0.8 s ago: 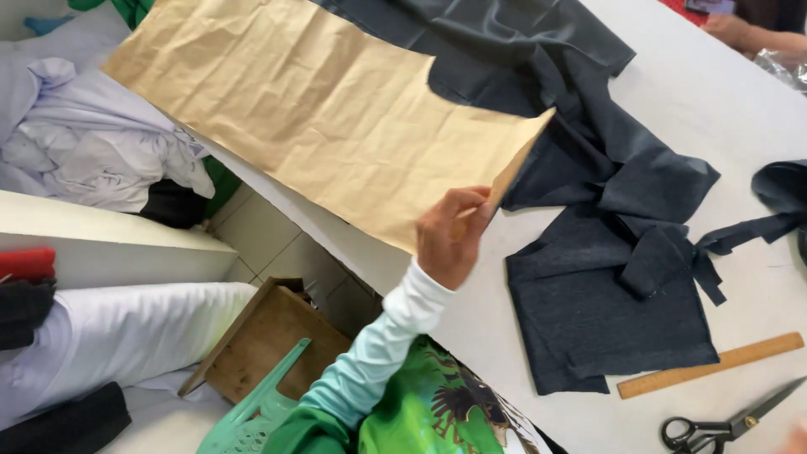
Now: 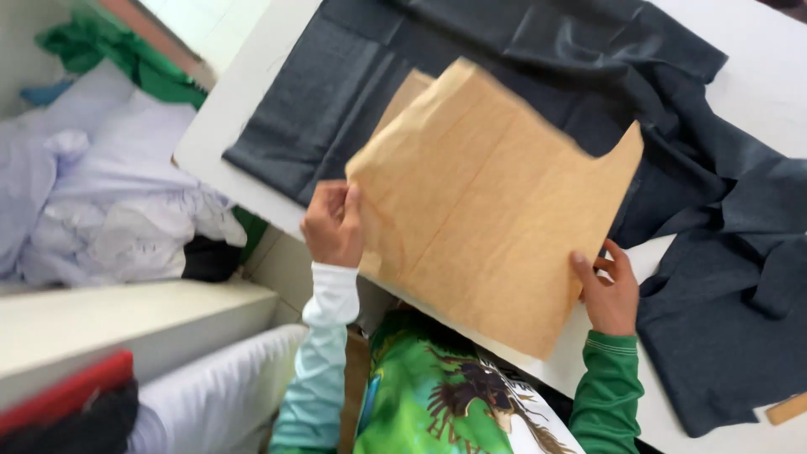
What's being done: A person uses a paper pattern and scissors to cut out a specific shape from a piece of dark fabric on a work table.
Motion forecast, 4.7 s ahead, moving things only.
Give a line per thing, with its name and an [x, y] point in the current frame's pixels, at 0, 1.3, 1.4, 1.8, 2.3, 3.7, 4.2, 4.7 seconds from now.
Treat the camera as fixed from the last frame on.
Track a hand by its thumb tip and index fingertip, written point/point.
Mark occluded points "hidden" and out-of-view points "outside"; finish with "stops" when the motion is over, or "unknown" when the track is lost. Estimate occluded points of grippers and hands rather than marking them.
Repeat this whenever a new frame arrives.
brown paper pattern: [485, 208] [716, 315] [754, 341] outside outside outside stops
large dark gray fabric: [567, 82] [567, 82] [567, 82] [567, 82] [567, 82] [536, 116] [539, 164] [532, 178]
right hand: [577, 257]/[608, 242] [660, 317]/[665, 345] [712, 351]/[697, 352] outside outside outside unknown

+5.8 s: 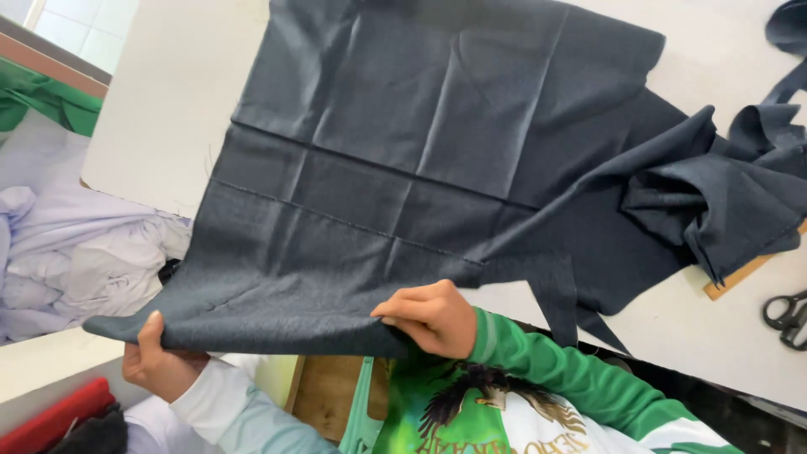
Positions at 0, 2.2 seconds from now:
large dark gray fabric: [435, 177] [438, 126]
left hand: [156, 313]/[158, 316] [380, 148]/[380, 129]
right hand: [388, 319]/[374, 314] [383, 84]/outside

